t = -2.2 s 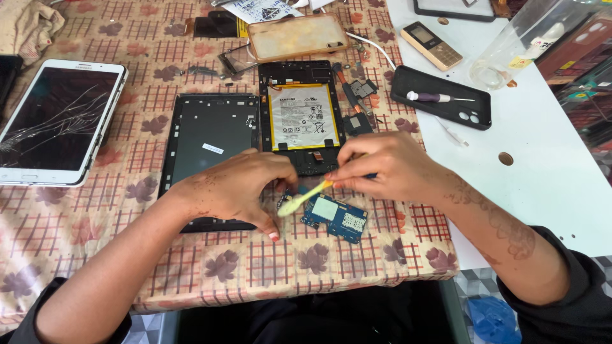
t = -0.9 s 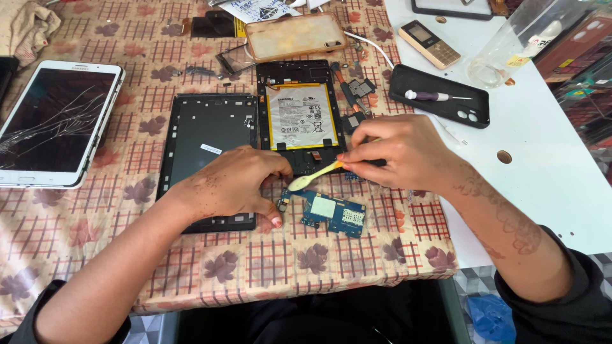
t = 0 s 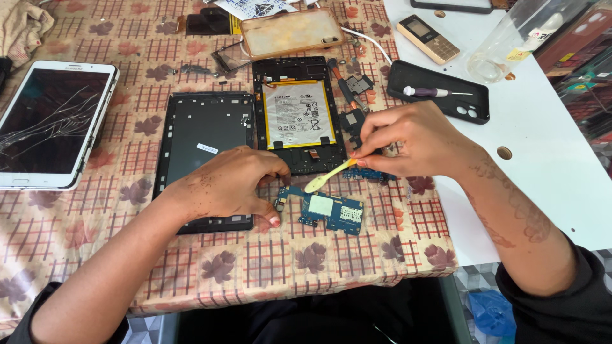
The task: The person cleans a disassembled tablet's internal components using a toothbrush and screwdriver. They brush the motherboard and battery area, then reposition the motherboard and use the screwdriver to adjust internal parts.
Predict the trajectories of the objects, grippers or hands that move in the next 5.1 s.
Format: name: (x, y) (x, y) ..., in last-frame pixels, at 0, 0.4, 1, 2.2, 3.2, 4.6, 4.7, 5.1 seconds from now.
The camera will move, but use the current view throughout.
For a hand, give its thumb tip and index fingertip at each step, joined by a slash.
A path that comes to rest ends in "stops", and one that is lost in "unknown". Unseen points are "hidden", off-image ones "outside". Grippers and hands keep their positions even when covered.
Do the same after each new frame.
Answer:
yellow and orange toothbrush: (346, 165) (335, 191) (354, 187) (362, 178) (388, 175) (380, 162) (356, 162) (336, 193)
blue tablet motherboard: (327, 208) (327, 207) (336, 199) (345, 198) (344, 197) (341, 199) (343, 200) (347, 202)
left hand: (272, 220)/(285, 177) (273, 221)/(285, 176) (272, 226)/(283, 188) (302, 225)/(300, 218) (301, 224)/(298, 209) (301, 226)/(298, 209) (298, 228)/(295, 210) (290, 211)/(308, 184)
right hand: (364, 163)/(360, 157) (350, 192)/(346, 186) (369, 188)/(358, 180) (378, 181)/(368, 175) (404, 176)/(392, 170) (387, 175)/(367, 151) (361, 196)/(336, 148) (343, 200)/(327, 169)

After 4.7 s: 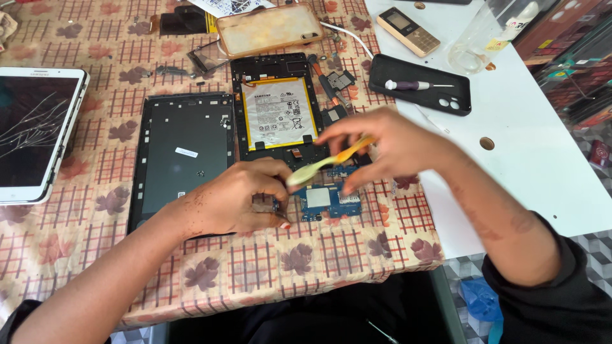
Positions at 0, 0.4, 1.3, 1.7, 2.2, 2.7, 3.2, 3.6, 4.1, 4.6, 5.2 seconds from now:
yellow and orange toothbrush: (337, 160) (318, 192) (341, 196) (346, 196) (363, 187) (376, 103) (351, 144) (358, 98) (384, 116) (370, 123) (344, 122)
blue tablet motherboard: (324, 199) (328, 201) (357, 198) (361, 197) (371, 188) (397, 134) (399, 126) stops
open tablet chassis with battery: (278, 114) (278, 114) (277, 114) (279, 114) (280, 120) (286, 146) (289, 157) (292, 169) (295, 182) stops
small narrow blue circuit board: (349, 172) (349, 172) (349, 172) (349, 172) (349, 172) (349, 172) (358, 170) (385, 150) stops
left hand: (281, 229)/(277, 210) (272, 212)/(289, 184) (283, 195)/(292, 159) (282, 198)/(292, 158) (281, 199)/(295, 164) (281, 226)/(302, 200) (285, 237)/(305, 216) (282, 254)/(308, 230) (291, 274)/(331, 204) stops
right hand: (343, 194)/(316, 146) (325, 199)/(308, 167) (368, 212)/(342, 177) (377, 205)/(349, 177) (375, 204)/(363, 187) (388, 120)/(392, 103) (366, 176)/(371, 149) (375, 110)/(367, 95) (402, 117)/(393, 106) (389, 124)/(376, 113) (362, 124)/(352, 114)

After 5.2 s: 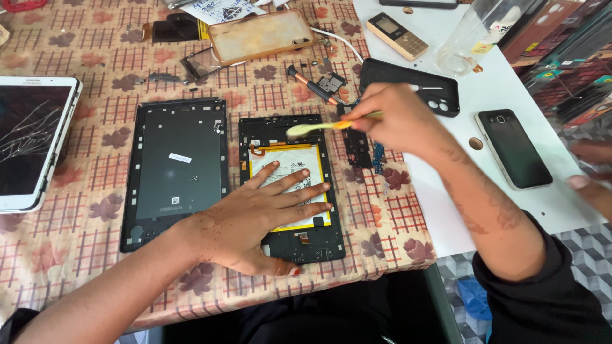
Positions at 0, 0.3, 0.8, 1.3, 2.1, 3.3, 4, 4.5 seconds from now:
yellow and orange toothbrush: (338, 125) (310, 144) (347, 112) (343, 115) (348, 126) (293, 117) (288, 125) (298, 111)
left hand: (291, 276)/(329, 205) (289, 275)/(327, 205) (272, 177)/(270, 125) (277, 181)/(280, 134) (279, 186)/(282, 156) (285, 238)/(279, 163) (287, 239)/(281, 166) (284, 240)/(286, 165)
right hand: (356, 127)/(345, 118) (332, 148)/(318, 141) (362, 114)/(355, 104) (360, 118)/(351, 107) (365, 129)/(356, 118) (318, 119)/(301, 115) (307, 126)/(292, 121) (315, 109)/(302, 108)

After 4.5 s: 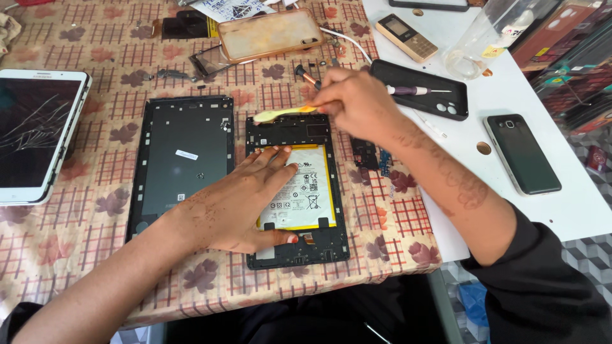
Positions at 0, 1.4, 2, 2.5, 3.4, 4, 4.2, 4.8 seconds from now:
yellow and orange toothbrush: (305, 109) (333, 101) (302, 125) (289, 116) (306, 122) (348, 115) (326, 120) (323, 115)
right hand: (322, 107)/(310, 105) (353, 100)/(335, 92) (319, 126)/(304, 118) (309, 118)/(294, 108) (325, 119)/(311, 115) (366, 114)/(352, 107) (346, 120)/(329, 111) (340, 113)/(326, 108)

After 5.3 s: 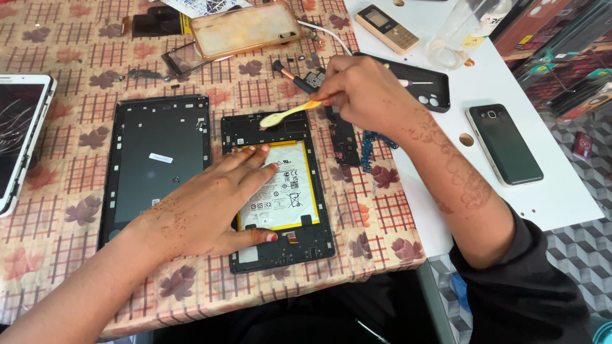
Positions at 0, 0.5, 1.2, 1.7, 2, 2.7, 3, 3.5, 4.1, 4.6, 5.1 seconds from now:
yellow and orange toothbrush: (310, 105) (310, 114) (320, 101) (320, 97) (283, 111) (287, 115) (346, 95) (337, 94) (345, 107) (348, 97) (324, 108)
right hand: (335, 100)/(317, 95) (337, 108)/(312, 105) (348, 95)/(327, 92) (344, 97)/(327, 91) (312, 114)/(294, 108) (313, 113)/(299, 108) (366, 93)/(352, 84) (357, 93)/(343, 84) (362, 106)/(353, 99) (369, 95)/(355, 88) (353, 106)/(334, 99)

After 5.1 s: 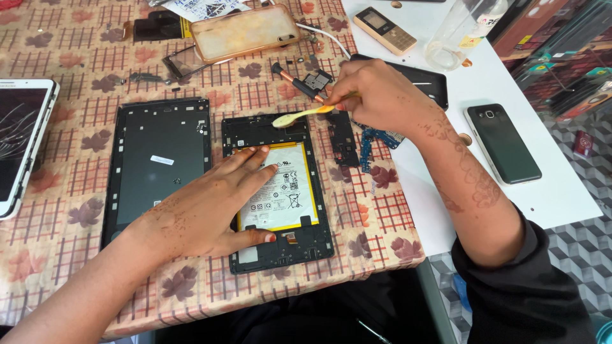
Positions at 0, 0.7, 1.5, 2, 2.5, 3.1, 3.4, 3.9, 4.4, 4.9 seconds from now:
yellow and orange toothbrush: (322, 109) (327, 109) (356, 117) (347, 133) (342, 132) (347, 155) (345, 146) (342, 173) (349, 181) (337, 181)
open tablet chassis with battery: (276, 188) (276, 188) (276, 188) (276, 189) (271, 174) stops
left hand: (267, 239)/(268, 166) (267, 239)/(269, 166) (269, 242)/(266, 168) (275, 274)/(289, 183) (270, 255)/(282, 171) (270, 244)/(272, 166) (282, 243)/(278, 175) (289, 217)/(289, 197) stops
right hand: (351, 107)/(332, 100) (352, 108)/(334, 102) (376, 111)/(361, 107) (367, 129)/(349, 127) (361, 130)/(347, 126) (368, 150)/(353, 145) (363, 141)/(350, 138) (362, 166)/(342, 164) (371, 171)/(346, 175) (354, 169)/(333, 174)

